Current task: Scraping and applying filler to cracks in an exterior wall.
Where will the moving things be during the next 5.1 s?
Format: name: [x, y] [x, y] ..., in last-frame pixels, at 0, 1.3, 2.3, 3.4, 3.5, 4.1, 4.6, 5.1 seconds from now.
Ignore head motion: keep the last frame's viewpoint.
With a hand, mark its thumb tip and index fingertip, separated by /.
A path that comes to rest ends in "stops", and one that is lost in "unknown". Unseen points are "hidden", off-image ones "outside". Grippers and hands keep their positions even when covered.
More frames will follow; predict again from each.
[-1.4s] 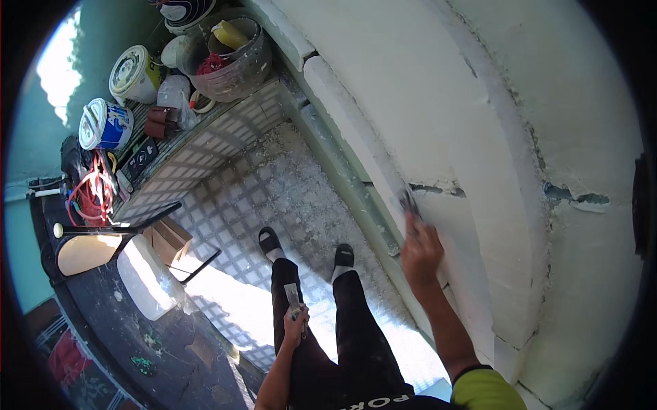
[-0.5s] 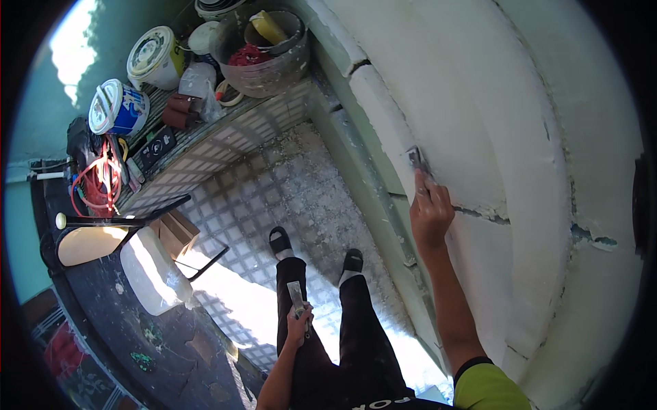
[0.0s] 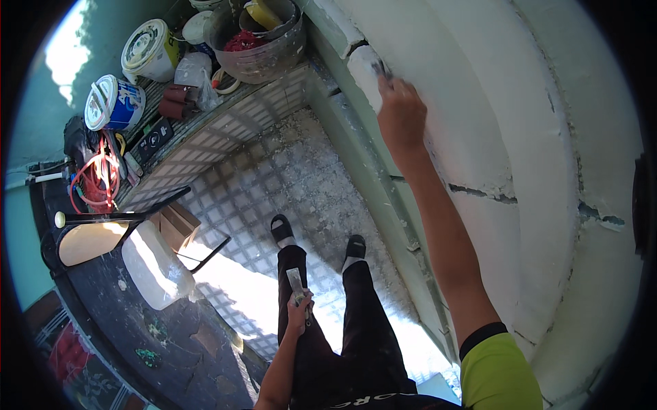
metal putty knife with dark handle: [299, 294] [304, 291] [281, 314] [301, 384] [304, 386] [330, 393] [353, 391] [328, 382]
metal scraper with flat blade: [384, 76] [453, 288] [455, 271] [464, 335] [464, 335] [467, 329] [465, 346] [465, 341]
left hand: [310, 297]/[308, 292] [313, 293]/[312, 289] [284, 309]/[279, 301] [305, 382]/[297, 373] [308, 385]/[300, 376] [330, 393]/[323, 386] [356, 390]/[349, 383] [329, 382]/[325, 374]
right hand: [389, 95]/[382, 78] [456, 301]/[454, 290] [452, 288]/[454, 274] [460, 343]/[466, 335] [462, 341]/[467, 334] [462, 337]/[466, 329] [462, 351]/[465, 346] [462, 344]/[467, 338]

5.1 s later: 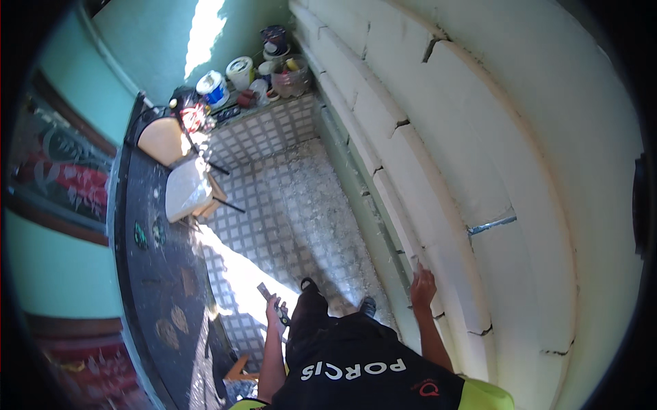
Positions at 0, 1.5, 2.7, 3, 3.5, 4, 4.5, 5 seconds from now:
metal putty knife with dark handle: [273, 303] [238, 225] [253, 235] [254, 225] [249, 229] [249, 235] [243, 205] [221, 175]
metal scraper with flat blade: [418, 268] [386, 194] [372, 167] [359, 140] [360, 150] [357, 143] [355, 123] [356, 127]
left hand: [273, 297]/[274, 294] [234, 214]/[239, 217] [250, 227]/[251, 226] [256, 218]/[256, 219] [249, 221]/[249, 221] [246, 225]/[247, 228] [244, 198]/[245, 200] [220, 167]/[223, 170]
right hand: [416, 275]/[419, 263] [382, 201]/[382, 191] [372, 173]/[370, 164] [358, 146]/[357, 141] [357, 155]/[356, 150] [358, 152]/[355, 143] [354, 130]/[353, 124] [356, 133]/[355, 126]

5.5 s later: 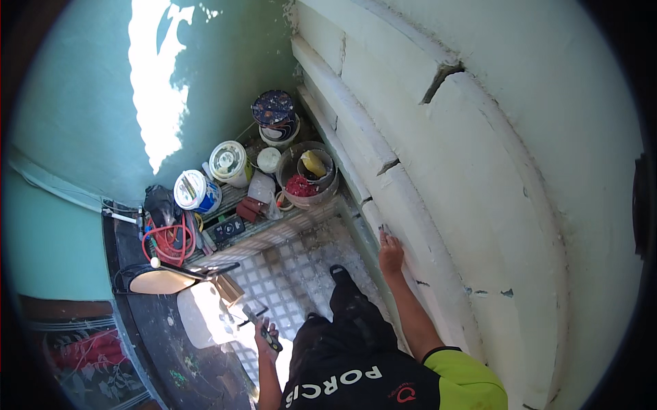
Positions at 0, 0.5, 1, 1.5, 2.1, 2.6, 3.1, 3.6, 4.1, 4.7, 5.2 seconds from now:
metal putty knife with dark handle: [261, 327] [282, 325] [285, 327] [280, 328] [265, 357] [268, 344] [267, 342] [270, 342] [271, 343] [262, 337] [259, 346]
metal scraper with flat blade: [384, 233] [377, 220] [370, 212] [375, 205] [383, 230] [387, 250] [393, 240] [424, 317] [425, 317] [424, 309] [378, 229]
left hand: [258, 321]/[261, 318] [284, 316]/[282, 312] [287, 319]/[286, 316] [280, 319]/[280, 315] [263, 351]/[265, 347] [268, 338]/[269, 334] [269, 340]/[271, 338] [271, 336]/[271, 331] [272, 337]/[273, 333] [260, 330]/[261, 326] [255, 340]/[256, 337]
right hand: [385, 245]/[384, 232] [378, 231]/[376, 218] [371, 222]/[370, 208] [371, 214]/[371, 202] [382, 240]/[380, 228] [388, 260]/[386, 247] [393, 252]/[389, 238] [422, 326]/[421, 314] [427, 326]/[427, 317] [420, 314]/[421, 305] [379, 235]/[377, 228]

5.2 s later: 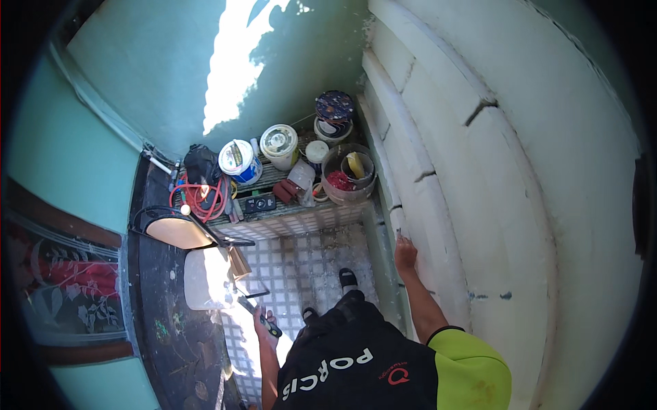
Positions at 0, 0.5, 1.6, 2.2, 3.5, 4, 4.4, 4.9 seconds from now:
metal putty knife with dark handle: [259, 316] [273, 326] [268, 313] [281, 305] [295, 332] [335, 366] [345, 378] [349, 366]
metal scraper with flat blade: [399, 236] [403, 220] [442, 251] [433, 173] [446, 312] [463, 362] [460, 369] [452, 340]
left hand: [258, 308]/[259, 306] [271, 318]/[270, 316] [269, 305]/[269, 302] [284, 300]/[283, 297] [301, 330]/[301, 325] [342, 362]/[341, 357] [354, 376]/[353, 371] [357, 367]/[357, 361]
right hand: [399, 241]/[398, 235] [401, 225]/[401, 219] [431, 267]/[435, 253] [427, 181]/[427, 179] [440, 327]/[445, 316] [455, 372]/[459, 366] [455, 376]/[458, 369] [453, 347]/[454, 339]

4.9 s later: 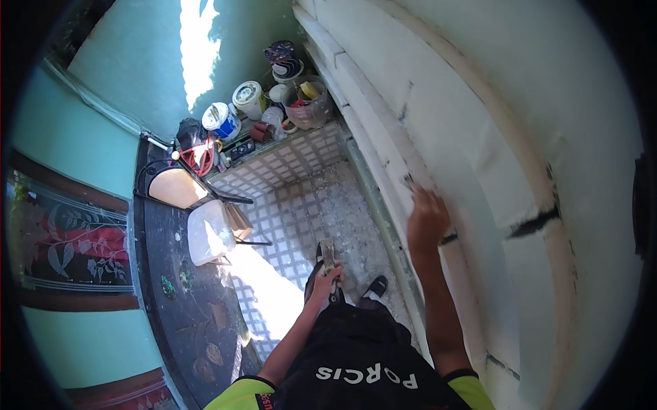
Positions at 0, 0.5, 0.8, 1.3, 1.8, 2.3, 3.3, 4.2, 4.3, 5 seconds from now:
metal putty knife with dark handle: [331, 269] [303, 231] [281, 213] [275, 201] [312, 210] [348, 270] [324, 332] [351, 368] [355, 373] [365, 357]
metal scraper with flat blade: [413, 187] [400, 122] [366, 79] [381, 110] [461, 267] [454, 252] [481, 351] [478, 378] [478, 390] [476, 391]
left hand: [339, 268]/[339, 264] [309, 231]/[312, 230] [287, 210]/[291, 210] [280, 200]/[283, 200] [317, 209]/[320, 207] [357, 272]/[355, 266] [335, 333]/[335, 326] [358, 368]/[358, 363] [362, 371]/[361, 366] [373, 360]/[372, 352]
right hand: [418, 197]/[415, 185] [386, 127]/[386, 124] [367, 85]/[366, 79] [378, 119]/[379, 113] [449, 286]/[457, 265] [449, 272]/[451, 251] [469, 361]/[475, 347] [467, 387]/[476, 378] [468, 399]/[476, 390] [466, 398]/[474, 389]

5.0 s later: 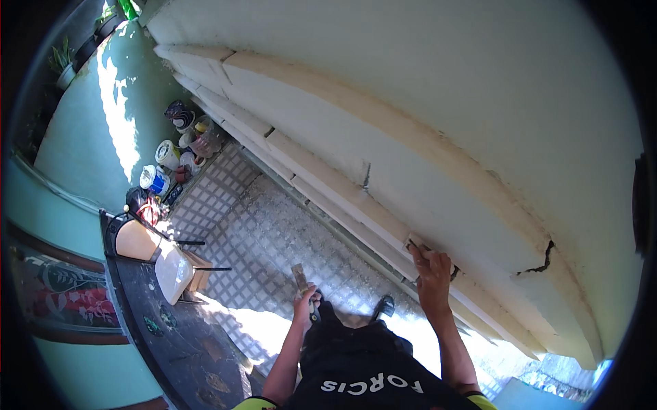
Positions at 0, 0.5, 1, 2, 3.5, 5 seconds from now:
metal putty knife with dark handle: [305, 290] [286, 276] [308, 285] [313, 287] [286, 288] [317, 294]
metal scraper with flat blade: [417, 248] [385, 218] [371, 205] [401, 251] [447, 268] [387, 215]
left hand: [313, 288]/[311, 284] [295, 275]/[295, 272] [315, 283]/[314, 280] [320, 284]/[318, 281] [293, 283]/[291, 279] [323, 290]/[323, 288]
right hand: [414, 265]/[409, 244] [395, 242]/[385, 220] [351, 227]/[352, 213] [402, 257]/[389, 256] [444, 288]/[440, 264] [399, 239]/[387, 218]

